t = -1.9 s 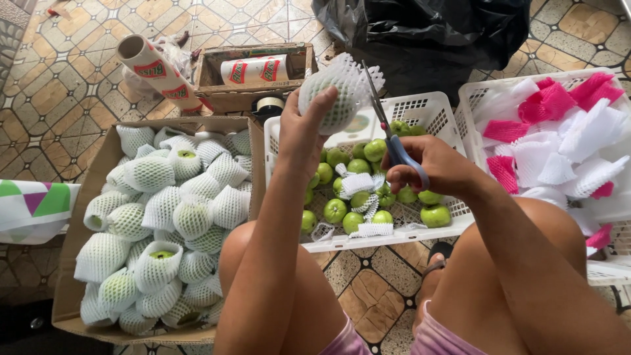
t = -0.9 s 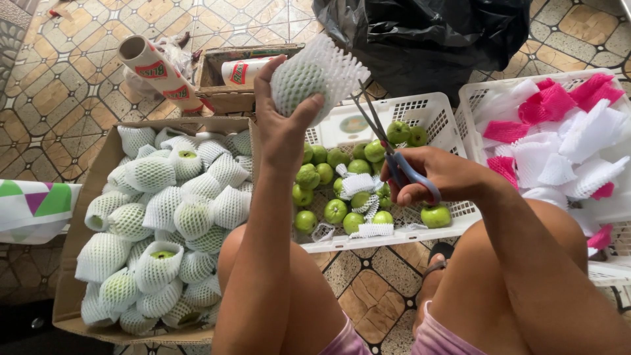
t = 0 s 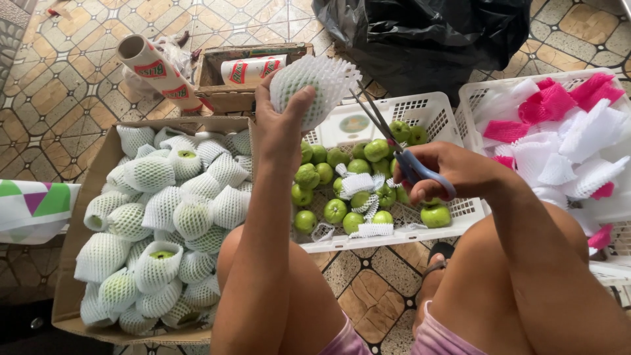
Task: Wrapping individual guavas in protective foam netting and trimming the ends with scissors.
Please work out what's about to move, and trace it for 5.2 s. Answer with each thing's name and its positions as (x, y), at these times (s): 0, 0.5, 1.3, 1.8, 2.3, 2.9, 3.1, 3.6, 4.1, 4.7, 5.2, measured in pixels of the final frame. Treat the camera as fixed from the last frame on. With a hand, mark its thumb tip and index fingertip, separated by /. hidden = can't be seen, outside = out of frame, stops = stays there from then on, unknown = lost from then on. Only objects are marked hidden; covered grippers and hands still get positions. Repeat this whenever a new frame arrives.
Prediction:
guava in white foam net: (307, 92) (319, 96) (332, 100) (336, 102) (335, 103) (336, 104) (340, 107) (347, 111) (349, 112) (350, 114) (311, 102)
blue-handled scissors: (393, 145) (391, 145) (385, 137) (387, 133) (388, 132) (385, 131) (386, 132) (391, 127) (393, 126) (408, 108) (396, 124)
left hand: (308, 88)/(280, 70) (327, 97)/(296, 70) (343, 109)/(314, 71) (347, 111)/(321, 71) (349, 113)/(323, 74) (349, 114)/(324, 73) (354, 118)/(328, 76) (363, 123)/(340, 79) (363, 125)/(341, 82) (365, 127)/(343, 84) (306, 87)/(293, 88)
right hand: (410, 204)/(406, 189) (404, 198)/(405, 185) (393, 192)/(390, 181) (392, 182)/(392, 179) (394, 182)/(390, 178) (386, 179)/(392, 175) (385, 178)/(392, 175) (391, 170)/(401, 170) (389, 170)/(397, 170) (397, 147)/(398, 149) (400, 173)/(380, 163)

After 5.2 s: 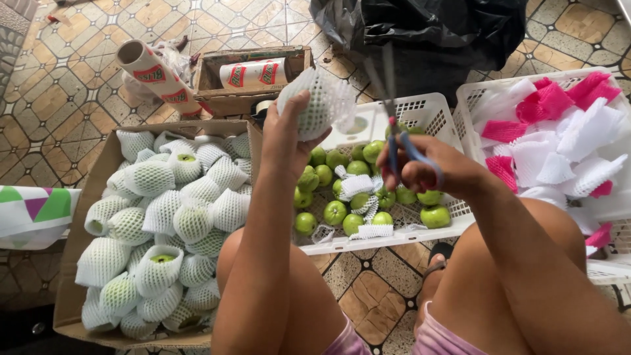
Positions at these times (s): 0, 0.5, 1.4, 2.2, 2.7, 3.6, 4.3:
blue-handled scissors: (393, 126) (388, 150) (379, 155) (393, 134) (391, 144) (386, 139) (387, 139)
left hand: (304, 90)/(291, 92) (295, 89)/(290, 98) (306, 96)/(303, 100) (301, 92)/(307, 96) (297, 89)/(285, 75) (338, 134)/(307, 74) (325, 125)/(287, 72)
right hand: (398, 174)/(378, 165) (398, 195)/(401, 188) (389, 194)/(395, 192) (397, 173)/(399, 173) (397, 182)/(401, 183) (394, 173)/(386, 184) (393, 162)/(379, 182)

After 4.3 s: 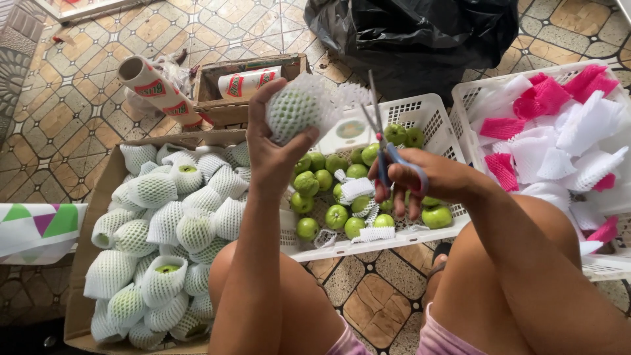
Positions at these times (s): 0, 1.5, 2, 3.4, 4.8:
guava in white foam net: (298, 111) (303, 115) (305, 116) (264, 124) (142, 242)
blue-handled scissors: (382, 142) (359, 139) (364, 133) (366, 182) (367, 192)
left hand: (318, 131)/(279, 81) (316, 138)/(286, 87) (313, 134)/(287, 87) (214, 102)/(292, 111) (182, 231)/(143, 235)
right hand: (388, 165)/(377, 185) (360, 179)/(367, 180) (360, 165)/(369, 176) (371, 200)/(375, 198) (370, 177)/(387, 185)

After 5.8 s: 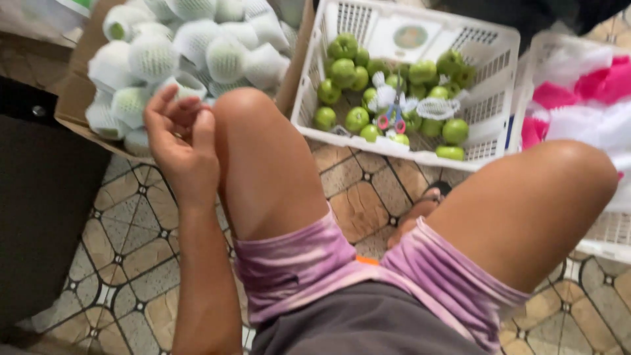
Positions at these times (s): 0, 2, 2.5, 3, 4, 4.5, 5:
white foam net sleeve: hidden hidden (579, 211) outside (438, 24) (462, 12) (430, 22)
right hand: (596, 216)/(593, 222) outside (555, 223)/(560, 231) outside (459, 20)/(441, 4) outside (446, 41)/outside

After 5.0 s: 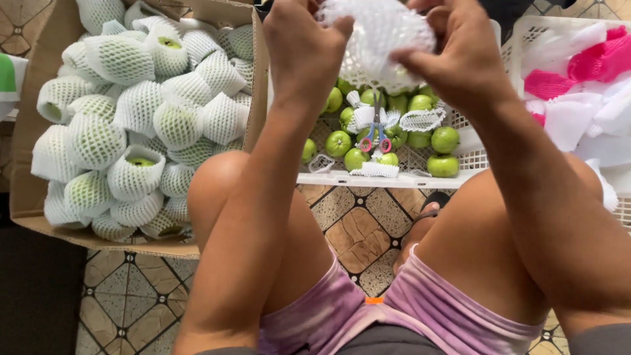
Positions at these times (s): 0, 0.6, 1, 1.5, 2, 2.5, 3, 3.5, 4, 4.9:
white foam net sleeve: (380, 41) (399, 35) (344, 26) (340, 23) (348, 26) (357, 29) (356, 28) (393, 74) (394, 41) (407, 50)
green guava: (388, 161) (388, 161) (388, 161) (388, 161) (388, 161) (388, 161) (390, 159) (451, 115) (477, 99) (473, 56)
left hand: (348, 23)/(332, 15) (352, 35)/(339, 16) (312, 16)/(306, 0) outside/(318, 22) (335, 6)/(325, 17) (338, 10)/(321, 29) (337, 7)/(320, 24) (368, 44)/(366, 37) (428, 67)/(417, 65) (451, 94)/(463, 87)
right hand: (400, 59)/(410, 12) (431, 23)/(428, 9) (468, 78)/(464, 68) (427, 165)/(451, 157) (426, 154)/(452, 136) (372, 163)/(385, 168) (380, 165)/(389, 165) (479, 114)/(424, 100) (449, 120)/(441, 61) (473, 61)/(446, 37)

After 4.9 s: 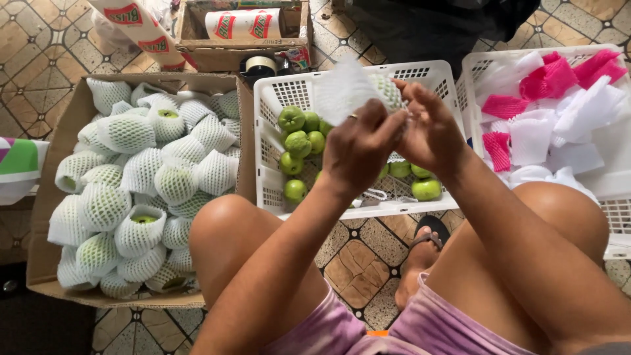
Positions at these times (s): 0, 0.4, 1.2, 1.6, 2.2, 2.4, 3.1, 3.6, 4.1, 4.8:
white foam net sleeve: (353, 91) (399, 106) (385, 110) (362, 90) (371, 93) (365, 98) (382, 80) (416, 71) (394, 106) (408, 86)
green guava: (380, 96) (397, 91) (396, 105) (356, 87) (374, 96) (367, 98) (385, 81) (412, 60) (377, 96) (399, 82)
left hand: (398, 121)/(404, 115) (353, 142)/(353, 143) (359, 87)/(361, 82) (328, 62)/(355, 67) (364, 73)/(374, 81) (343, 65)/(360, 74) (402, 117)/(382, 79) (401, 127)/(398, 110) (369, 107)/(361, 62) (383, 112)/(356, 105)
right hand: (407, 93)/(384, 77) (420, 83)/(394, 68) (433, 85)/(390, 80) (414, 79)/(405, 80) (377, 121)/(381, 75) (373, 133)/(383, 81) (392, 119)/(388, 59) (422, 81)/(413, 53) (413, 97)/(402, 74) (410, 109)/(391, 87)

